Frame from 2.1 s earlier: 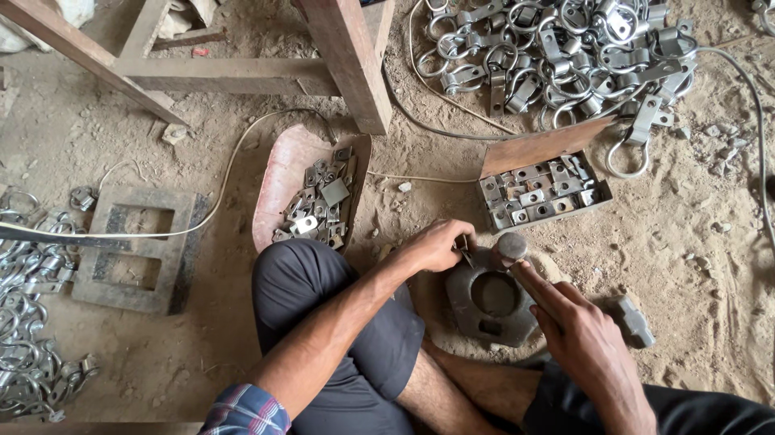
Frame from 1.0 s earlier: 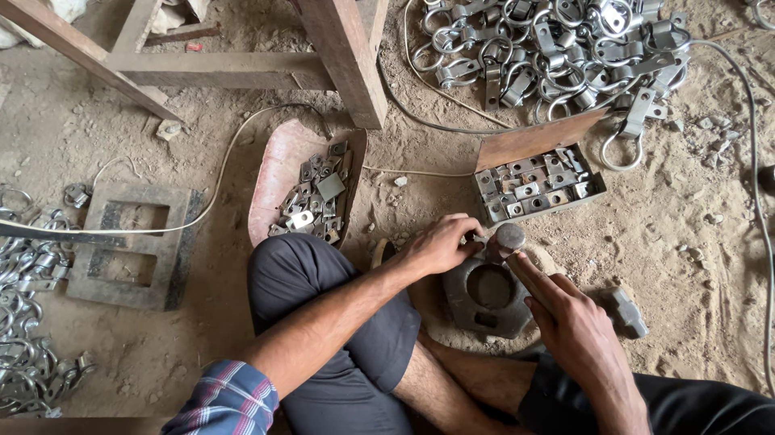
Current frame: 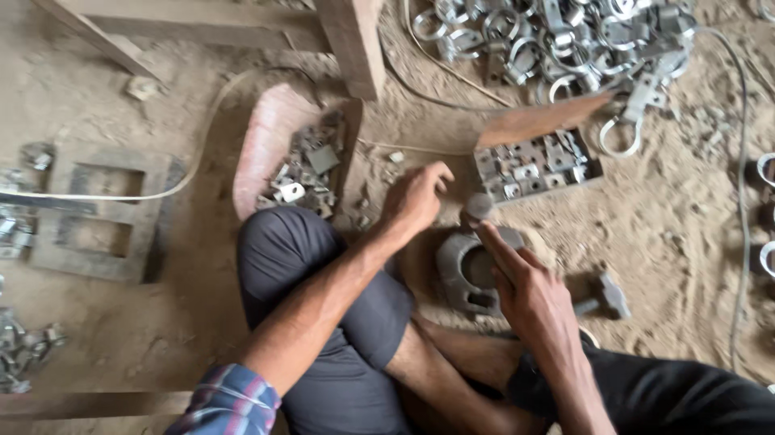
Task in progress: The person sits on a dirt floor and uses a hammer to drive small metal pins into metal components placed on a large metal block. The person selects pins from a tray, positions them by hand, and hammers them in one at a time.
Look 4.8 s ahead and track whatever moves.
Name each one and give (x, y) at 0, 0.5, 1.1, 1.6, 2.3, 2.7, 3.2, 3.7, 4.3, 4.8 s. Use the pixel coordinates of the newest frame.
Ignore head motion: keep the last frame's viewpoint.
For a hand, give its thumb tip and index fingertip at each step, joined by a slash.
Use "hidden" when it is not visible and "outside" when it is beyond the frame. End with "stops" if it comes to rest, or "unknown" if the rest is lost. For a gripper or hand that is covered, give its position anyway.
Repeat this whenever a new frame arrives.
left hand: (429, 192)/(446, 177) (440, 223)/(467, 197) (439, 217)/(471, 206) (438, 219)/(467, 208) (441, 220)/(471, 208) (440, 221)/(471, 209) (441, 221)/(472, 208) (457, 210)/(474, 207) (456, 201)/(461, 199) (452, 203)/(461, 199)
right hand: (497, 272)/(488, 223) (491, 278)/(489, 229) (487, 283)/(483, 231) (487, 285)/(486, 231) stops

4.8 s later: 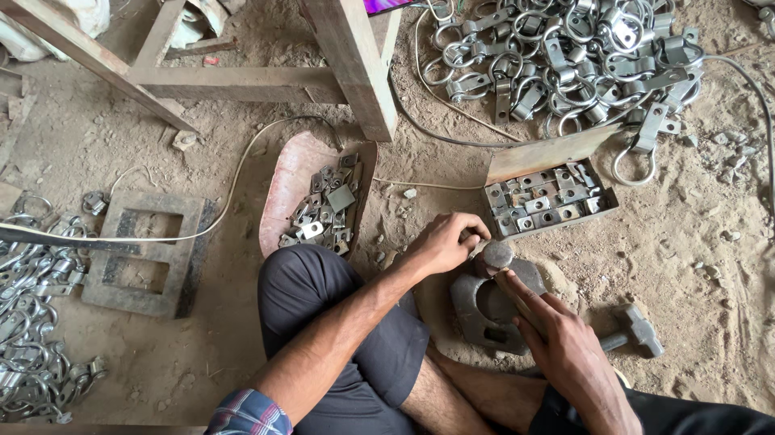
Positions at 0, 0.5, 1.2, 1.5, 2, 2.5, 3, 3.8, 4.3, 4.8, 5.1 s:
wooden-handled hammer: (509, 278) (507, 278) (509, 278) (509, 278) (509, 277) (510, 277) (509, 280) (523, 272) stops
left hand: (475, 241)/(484, 237) (458, 256)/(488, 244) (459, 255)/(489, 244) (460, 254)/(490, 243) (460, 255)/(490, 242) (462, 256)/(493, 244) (464, 252)/(493, 244) stops
right hand: (515, 322)/(508, 265) (515, 321)/(507, 264) (510, 320)/(508, 265) (511, 320)/(510, 266) (512, 320)/(509, 265) (513, 319)/(510, 264) (519, 318)/(507, 265) (528, 319)/(525, 267) stops

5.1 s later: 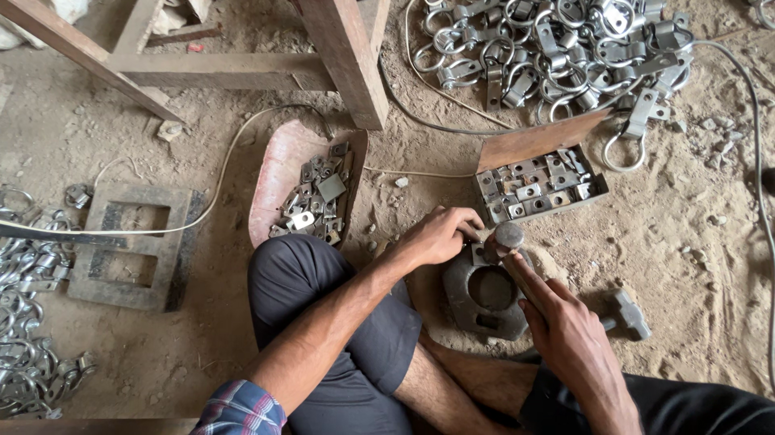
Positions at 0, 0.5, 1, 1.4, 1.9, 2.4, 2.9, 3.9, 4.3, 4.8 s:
wooden-handled hammer: (517, 260) (527, 256) (505, 258) (528, 257) (524, 263) (535, 265) (524, 264) stops
small metal plate with hole: (481, 253) (481, 253) (478, 248) (475, 245) (482, 181) hidden hidden hidden hidden hidden
small metal pins: (476, 233) (452, 202) (455, 209) hidden hidden hidden hidden hidden hidden hidden
left hand: (453, 236)/(483, 225) (437, 208)/(457, 197) (447, 215)/(459, 203) (473, 263)/(478, 236) (484, 195)/(483, 164) (411, 155)/(413, 138) (315, 165)/(300, 147) (320, 162)/(295, 137) (303, 156)/(300, 145) (318, 135)/(321, 117)
right hand: (518, 303)/(516, 251) (526, 289)/(525, 245) (513, 297)/(504, 250) (534, 297)/(527, 248) (535, 305)/(523, 252) (541, 308)/(532, 254) (526, 305)/(525, 259) stops

